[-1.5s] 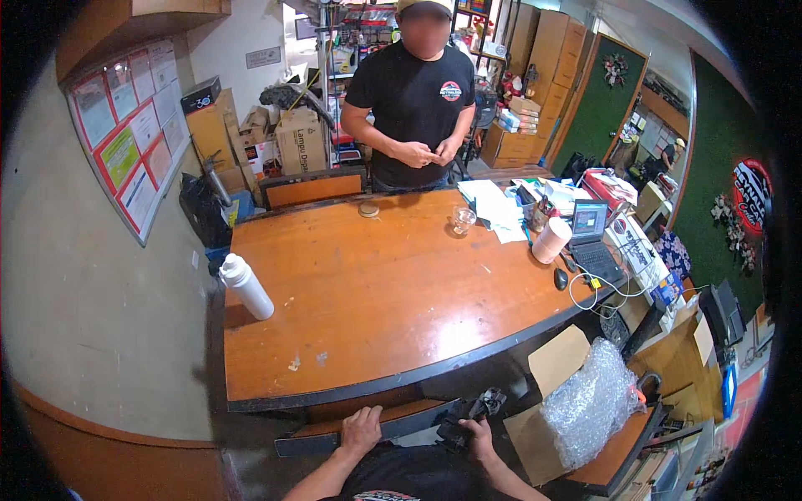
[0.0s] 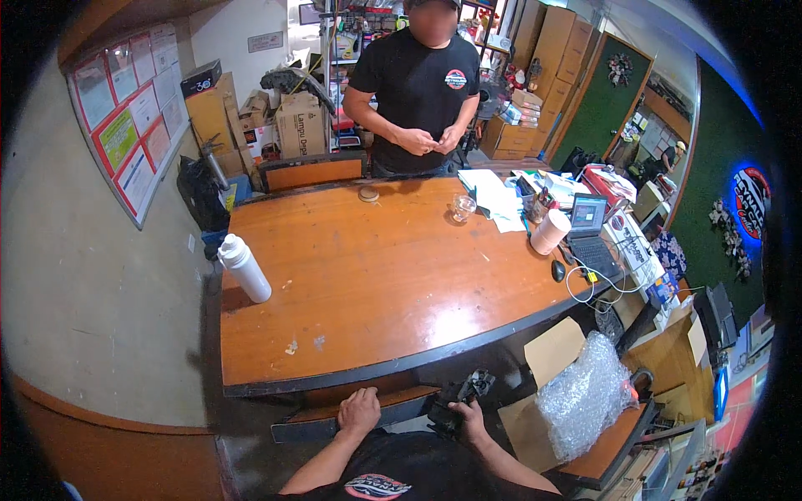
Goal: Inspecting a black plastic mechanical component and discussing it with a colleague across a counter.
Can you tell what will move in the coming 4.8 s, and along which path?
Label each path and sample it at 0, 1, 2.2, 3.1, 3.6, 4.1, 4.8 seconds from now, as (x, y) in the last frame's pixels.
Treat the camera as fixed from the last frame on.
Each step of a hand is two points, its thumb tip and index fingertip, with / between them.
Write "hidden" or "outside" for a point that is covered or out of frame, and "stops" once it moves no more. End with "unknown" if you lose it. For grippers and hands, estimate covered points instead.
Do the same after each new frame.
black plastic mechanical component: (460, 401) (461, 400) (459, 401) (481, 385) (491, 385) (491, 389) (501, 390)
small thin metal pin: hidden hidden hidden hidden hidden (493, 375) (450, 330)
left hand: (375, 396)/(374, 390) (376, 396)/(374, 389) (376, 397)/(374, 389) (373, 390)/(369, 384) (422, 357)/(425, 354) (486, 375)/(489, 368) (438, 330)/(440, 326)
right hand: (453, 406)/(455, 395) (452, 406)/(455, 397) (452, 405)/(454, 397) (466, 393)/(467, 383) (483, 394)/(482, 378) (469, 405)/(469, 391) (492, 400)/(493, 386)

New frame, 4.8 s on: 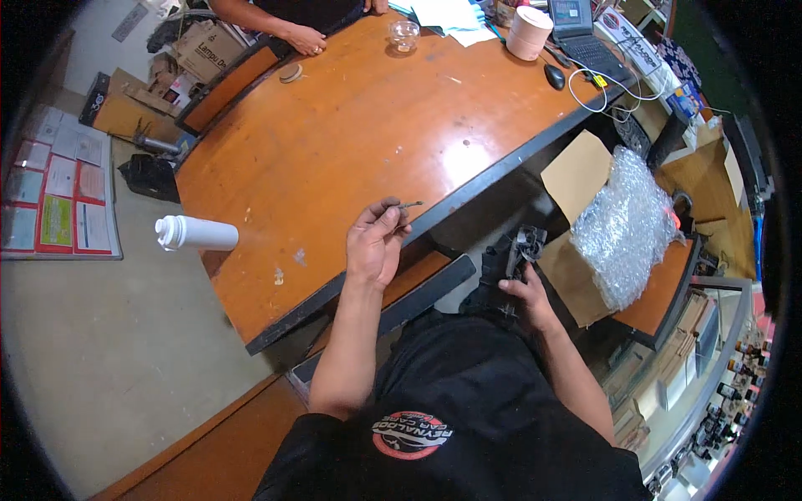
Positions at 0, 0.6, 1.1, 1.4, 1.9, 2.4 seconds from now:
black plastic mechanical component: (513, 261) (436, 261) (426, 249) (461, 235) (501, 264) (481, 281)
small thin metal pin: (410, 204) (391, 223) (365, 225) (430, 242) (429, 254) (442, 274)
left hand: (391, 210)/(394, 203) (373, 214)/(378, 203) (358, 236)/(356, 224) (417, 248)/(411, 238) (419, 258)/(414, 252) (429, 275)/(429, 263)
right hand: (502, 282)/(502, 254) (430, 299)/(424, 237) (408, 285)/(415, 243) (434, 265)/(448, 243) (482, 274)/(496, 257) (478, 304)/(459, 278)

